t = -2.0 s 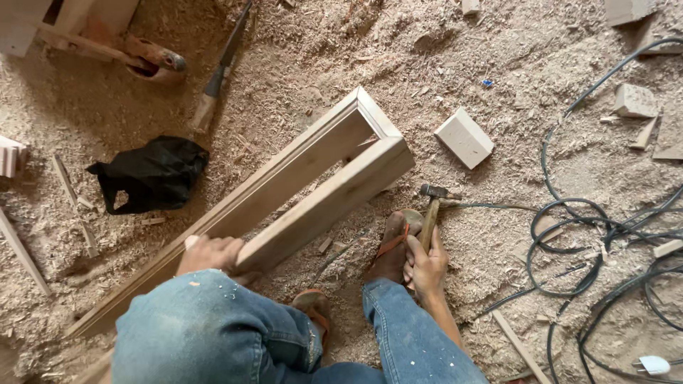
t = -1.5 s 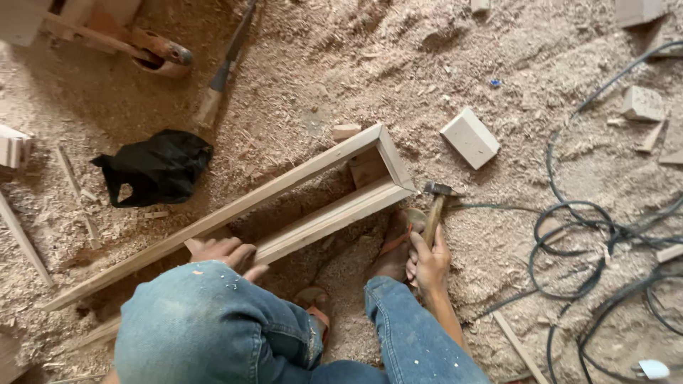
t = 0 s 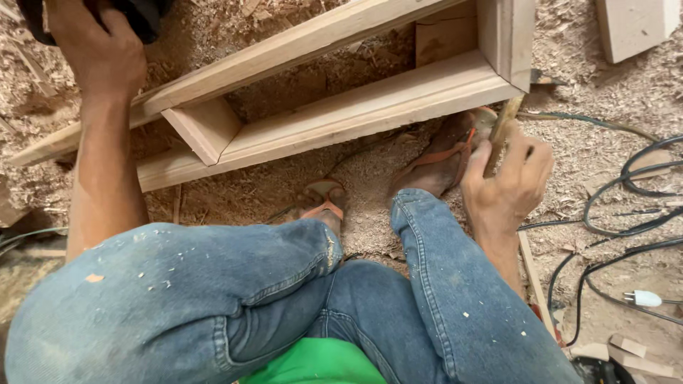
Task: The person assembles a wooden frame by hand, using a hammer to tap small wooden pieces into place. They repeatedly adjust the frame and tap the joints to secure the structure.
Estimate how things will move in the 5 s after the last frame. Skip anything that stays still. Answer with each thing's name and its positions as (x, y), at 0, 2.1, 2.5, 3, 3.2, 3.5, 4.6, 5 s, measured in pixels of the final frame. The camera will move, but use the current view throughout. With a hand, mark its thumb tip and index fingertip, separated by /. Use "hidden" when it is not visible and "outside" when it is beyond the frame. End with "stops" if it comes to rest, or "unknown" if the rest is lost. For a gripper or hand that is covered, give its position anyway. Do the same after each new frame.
long wooden frame: (288, 101) (281, 107) (273, 63) stops
wooden-handled hammer: (507, 117) (491, 151) stops
left hand: (102, 16)/outside (154, 63)/(160, 78) (110, 54)/(111, 52) outside outside outside outside outside
right hand: (471, 145)/(491, 126) (333, 200)/(320, 211) (323, 223)/(308, 214) (520, 170)/(518, 154) (515, 190)/(521, 170) (491, 187)/(495, 170) (481, 176)/(477, 175) (481, 176)/(473, 175)

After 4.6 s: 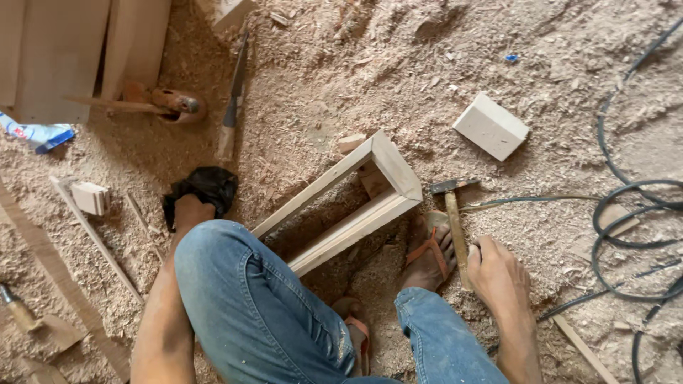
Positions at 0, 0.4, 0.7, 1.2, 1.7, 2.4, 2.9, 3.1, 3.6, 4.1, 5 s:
long wooden frame: (309, 219) (309, 219) (309, 219) (309, 219) (313, 218) (313, 215) (317, 212) (320, 215) (322, 216) (324, 216) (311, 221)
wooden-handled hammer: (455, 221) (455, 221) (455, 221) (469, 220) (503, 223) (508, 183) (512, 181) (509, 191) (451, 214) (441, 246) (585, 166)
left hand: (204, 205)/(197, 207) (190, 198)/(180, 199) (185, 208)/(174, 202) (398, 169)/(402, 171) (452, 173)/(443, 170) (447, 179)/(439, 176) (443, 179)/(433, 180) (442, 184)/(436, 177) (375, 160)/(401, 150) (382, 162)/(400, 148) (397, 215)/(403, 135)
right hand: (475, 248)/(477, 248) (478, 248)/(477, 249) (478, 242)/(479, 236) (465, 241)/(469, 247) (489, 249)/(496, 248) (527, 207)/(514, 184) (527, 202)/(529, 170) (509, 224)/(509, 192) (451, 239)/(458, 221) (446, 248)/(455, 235) (552, 208)/(570, 173)

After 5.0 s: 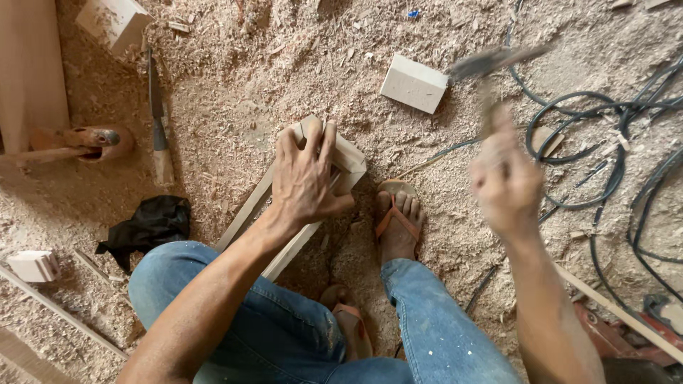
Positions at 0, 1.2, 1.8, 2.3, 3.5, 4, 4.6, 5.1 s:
long wooden frame: (277, 229) (275, 226) (266, 223) (266, 223) (266, 223) (266, 223) (270, 214) (274, 223)
wooden-handled hammer: (491, 105) (404, 165) (406, 202) (400, 200) (400, 200) (402, 204) (428, 132) (438, 41)
left hand: (348, 200)/(326, 121) (349, 202)/(332, 122) (159, 208)/(156, 191) (157, 234)/(151, 233) (85, 218)/(82, 225) (300, 114)/(295, 118) (309, 121)/(306, 122) (309, 121)/(311, 126)
right hand: (479, 152)/(486, 114) (437, 177)/(428, 158) (400, 222)/(405, 189) (400, 227)/(404, 193) (398, 223)/(405, 193) (401, 226)/(407, 194) (430, 167)/(437, 130) (430, 88)/(418, 54)

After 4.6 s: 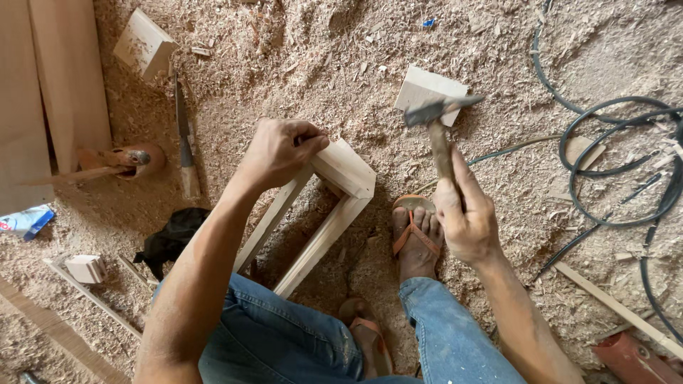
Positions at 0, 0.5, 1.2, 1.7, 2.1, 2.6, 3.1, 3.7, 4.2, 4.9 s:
long wooden frame: (293, 224) (297, 233) (297, 239) (292, 239) (287, 242) (286, 250) (285, 246) (288, 244) (290, 230) (290, 249)
wooden-handled hammer: (442, 151) (444, 63) (374, 149) (314, 170) (306, 163) (359, 136) (426, 80) (398, 82) (341, 147) (356, 122)
left hand: (322, 140)/(321, 140) (322, 141)/(325, 145) (310, 177)/(292, 144) (286, 171)/(282, 161) (286, 170)/(282, 164) (278, 168)/(285, 164) (286, 173)/(288, 169) (287, 176)/(285, 173) (295, 166)/(291, 160) (303, 163)/(299, 163)
right hand: (443, 187)/(452, 149) (436, 112)/(424, 76) (386, 184)/(384, 147) (335, 183)/(308, 166) (336, 180)/(309, 161) (375, 163)/(376, 121) (401, 140)/(392, 110) (393, 142)/(388, 130) (362, 174)/(353, 140) (381, 144)/(370, 115)

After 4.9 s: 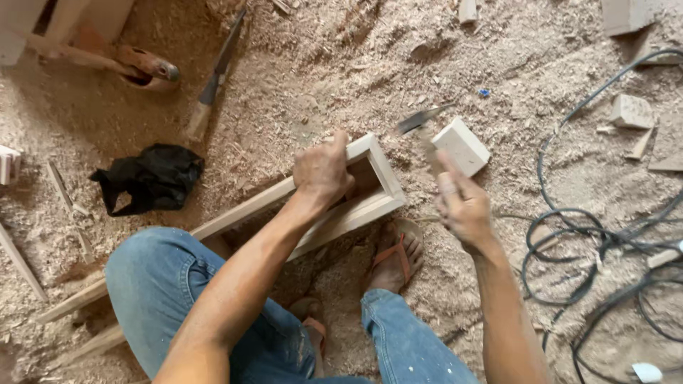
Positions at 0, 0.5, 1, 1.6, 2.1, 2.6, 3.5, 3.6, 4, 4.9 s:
long wooden frame: (251, 233) (256, 243) (259, 231) (259, 228) (252, 233) (264, 232) (254, 232) (261, 244) (278, 245) (277, 246)
wooden-handled hammer: (430, 149) (418, 155) (440, 137) (439, 132) (398, 164) (439, 194) (424, 195) (427, 194) (428, 191) (429, 200)
left hand: (338, 158)/(338, 156) (341, 162)/(338, 157) (332, 157)/(336, 155) (329, 155)/(335, 154) (324, 154)/(333, 155) (306, 203)/(302, 163) (270, 261)/(248, 192) (272, 273)/(255, 225) (271, 274)/(268, 269) (171, 204)/(167, 204)
right hand: (447, 176)/(441, 150) (435, 172)/(436, 144) (418, 170)/(421, 146) (417, 165)/(410, 171) (408, 196)/(407, 167) (433, 223)/(442, 198) (416, 221)/(431, 198) (417, 219)/(433, 197) (419, 218)/(435, 196) (420, 226)/(436, 205)

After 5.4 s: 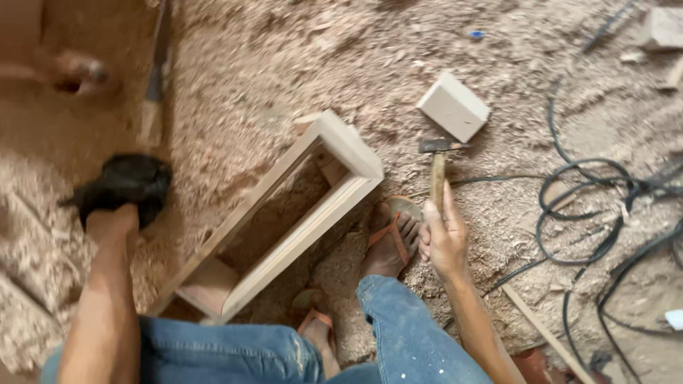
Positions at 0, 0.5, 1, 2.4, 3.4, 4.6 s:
long wooden frame: (267, 219) (267, 219) (267, 219) (264, 238) (266, 241) (279, 275)
wooden-handled hammer: (439, 176) (440, 178) (446, 181) (362, 127) (439, 147) (430, 171)
left hand: (122, 201)/(114, 206) (115, 201)/(97, 210) (105, 193)/(99, 200) (270, 202)/(269, 180) (292, 267)/(244, 226) (326, 172)/(328, 169)
right hand: (428, 207)/(444, 178) (431, 211)/(446, 182) (443, 217)/(449, 180) (387, 139)/(378, 117) (448, 182)/(452, 145) (439, 222)/(441, 179)

